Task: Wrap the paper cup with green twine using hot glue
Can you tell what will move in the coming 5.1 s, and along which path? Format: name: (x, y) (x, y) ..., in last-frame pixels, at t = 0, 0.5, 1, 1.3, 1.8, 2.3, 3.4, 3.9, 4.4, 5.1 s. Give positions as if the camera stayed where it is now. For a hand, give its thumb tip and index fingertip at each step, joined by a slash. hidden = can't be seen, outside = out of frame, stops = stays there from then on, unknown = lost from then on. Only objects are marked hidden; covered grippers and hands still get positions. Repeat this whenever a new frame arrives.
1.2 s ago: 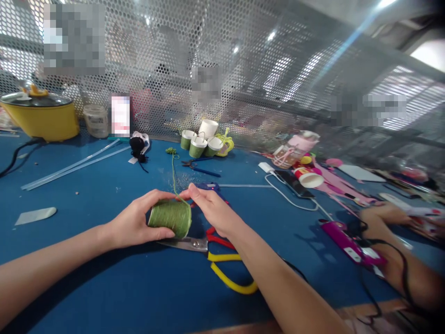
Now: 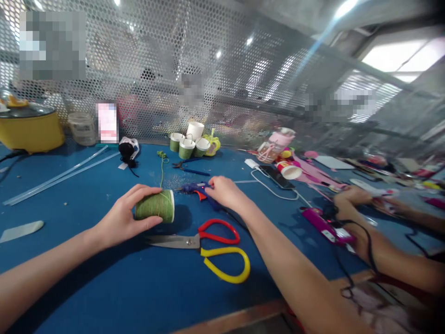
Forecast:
paper cup wrapped in green twine: (155, 206) (153, 202) (152, 200) (150, 198) (150, 199) (151, 199) (153, 202) (155, 204) (151, 200) (152, 200)
left hand: (160, 216)/(163, 192) (158, 212)/(159, 188) (156, 209)/(157, 187) (155, 207)/(155, 185) (155, 208)/(155, 186) (155, 209)/(157, 187) (155, 212)/(159, 191) (153, 213)/(162, 195) (154, 210)/(157, 189) (154, 211)/(158, 189)
right hand: (206, 187)/(210, 190) (208, 195)/(206, 191) (199, 196)/(200, 204) (198, 203)/(207, 212) (198, 206)/(202, 213) (201, 204)/(198, 207) stops

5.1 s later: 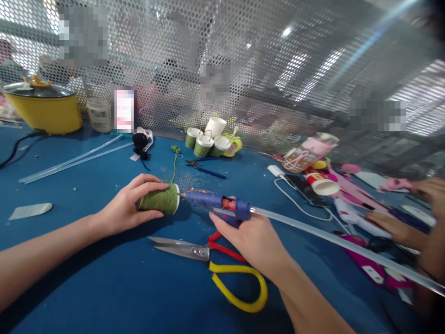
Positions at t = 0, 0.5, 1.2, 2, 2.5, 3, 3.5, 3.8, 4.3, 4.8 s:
paper cup wrapped in green twine: (160, 199) (165, 204) (158, 196) (160, 197) (164, 203) (166, 208) (168, 216) (169, 219) stops
blue hot glue gun: (220, 203) (219, 200) (217, 205) (220, 184) (210, 189) (222, 190) stops
green twine strand: (175, 165) (175, 165) (175, 165) (175, 165) (175, 165) (172, 173) (186, 174) (187, 175) stops
left hand: (162, 210)/(168, 187) (161, 214)/(173, 197) (162, 207)/(166, 184) (162, 208)/(167, 183) (162, 214)/(168, 184) (166, 221)/(172, 189) (169, 229)/(174, 199) (169, 232)/(175, 201) (168, 236)/(176, 203) (168, 237)/(176, 203)
right hand: (218, 211)/(212, 215) (214, 209)/(214, 214) (216, 212)/(210, 215) (215, 189)/(219, 198) (209, 189)/(214, 191) (175, 199)/(180, 202) (188, 187)/(189, 183) (187, 189)/(189, 184) (184, 194)/(185, 190) (184, 196)/(184, 193)

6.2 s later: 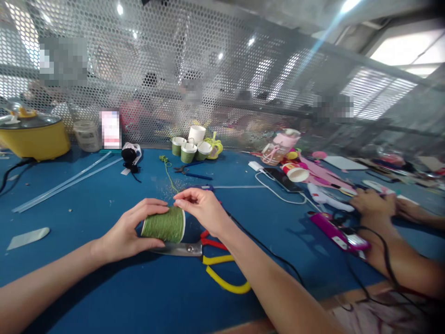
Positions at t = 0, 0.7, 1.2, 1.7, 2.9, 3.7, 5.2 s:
paper cup wrapped in green twine: (164, 225) (156, 209) (155, 204) (156, 212) (159, 206) (152, 201) (150, 199)
blue hot glue gun: (209, 190) (209, 190) (209, 190) (209, 190) (209, 190) (203, 186) (196, 202)
left hand: (163, 241)/(168, 212) (160, 224)/(160, 193) (161, 212)/(158, 192) (162, 212)/(160, 199) (163, 215)/(166, 194) (156, 209)/(158, 189) (155, 204)/(154, 188)
right hand: (175, 202)/(174, 200) (167, 212)/(176, 216) (169, 210)/(172, 203) (183, 182)/(180, 203) (201, 169)/(198, 179) (203, 195)/(204, 196) (196, 209)/(192, 211)

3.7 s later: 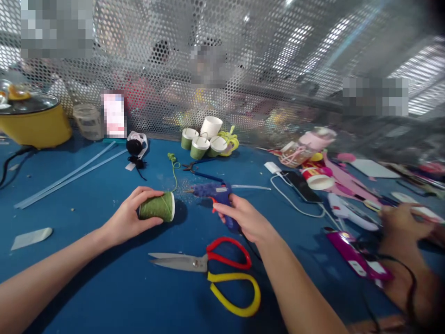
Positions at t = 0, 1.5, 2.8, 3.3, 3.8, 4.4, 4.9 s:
blue hot glue gun: (213, 194) (205, 216) (209, 213) (209, 211) (210, 211) (207, 215) (206, 218)
left hand: (161, 217)/(164, 194) (160, 212)/(160, 192) (159, 217)/(165, 198) (159, 219)/(168, 204) (159, 219)/(167, 201) (160, 214)/(162, 194) (160, 212)/(159, 192)
right hand: (213, 205)/(214, 204) (204, 222)/(200, 224) (206, 219)/(202, 220) (210, 215)/(204, 220) (210, 215)/(203, 220) (206, 221)/(203, 222) (206, 224)/(208, 229)

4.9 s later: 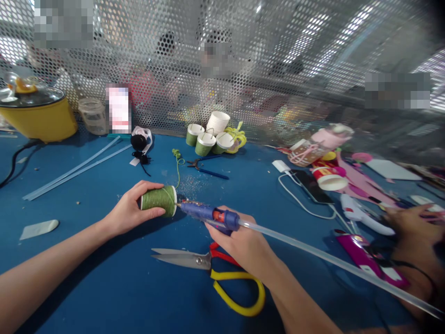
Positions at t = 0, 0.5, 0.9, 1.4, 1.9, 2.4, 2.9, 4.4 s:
blue hot glue gun: (211, 215) (212, 213) (214, 211) (214, 207) (214, 207) (212, 212) (210, 213) (219, 187)
left hand: (164, 208)/(163, 188) (164, 210)/(165, 188) (164, 214)/(169, 193) (164, 218)/(173, 200) (164, 215)/(170, 196) (164, 209)/(163, 187) (164, 206)/(161, 187) (164, 208)/(163, 183)
right hand: (210, 222)/(213, 227) (212, 219)/(208, 223) (214, 215)/(207, 218) (214, 213)/(207, 216) (214, 212)/(207, 217) (211, 218)/(204, 222) (211, 219)/(204, 223) (220, 189)/(228, 196)

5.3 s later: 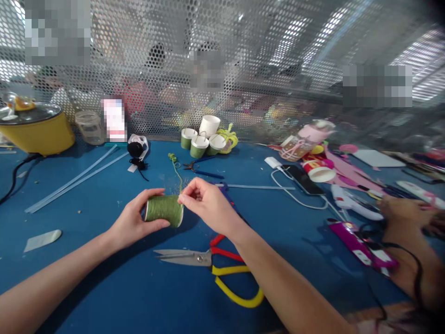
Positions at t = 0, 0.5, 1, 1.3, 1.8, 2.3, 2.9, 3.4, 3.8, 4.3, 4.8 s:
paper cup wrapped in green twine: (164, 211) (167, 218) (169, 222) (169, 222) (170, 222) (169, 216) (167, 209) (167, 212) (169, 215) (171, 224) (173, 230)
green twine strand: (179, 178) (178, 180) (179, 179) (179, 179) (180, 179) (179, 179) (175, 178) (175, 178) (178, 180) (180, 184) (170, 192)
left hand: (168, 220)/(164, 193) (170, 228)/(169, 204) (170, 237)/(172, 206) stops
right hand: (180, 196)/(183, 197) (183, 191)/(182, 188) (182, 196)/(181, 193) (182, 197)/(181, 194) (181, 198)/(181, 195) (180, 199)/(179, 196) (173, 210)/(171, 207) (182, 202)/(184, 201) (184, 177)/(177, 192) (186, 177)/(171, 199) (160, 159)/(152, 184)

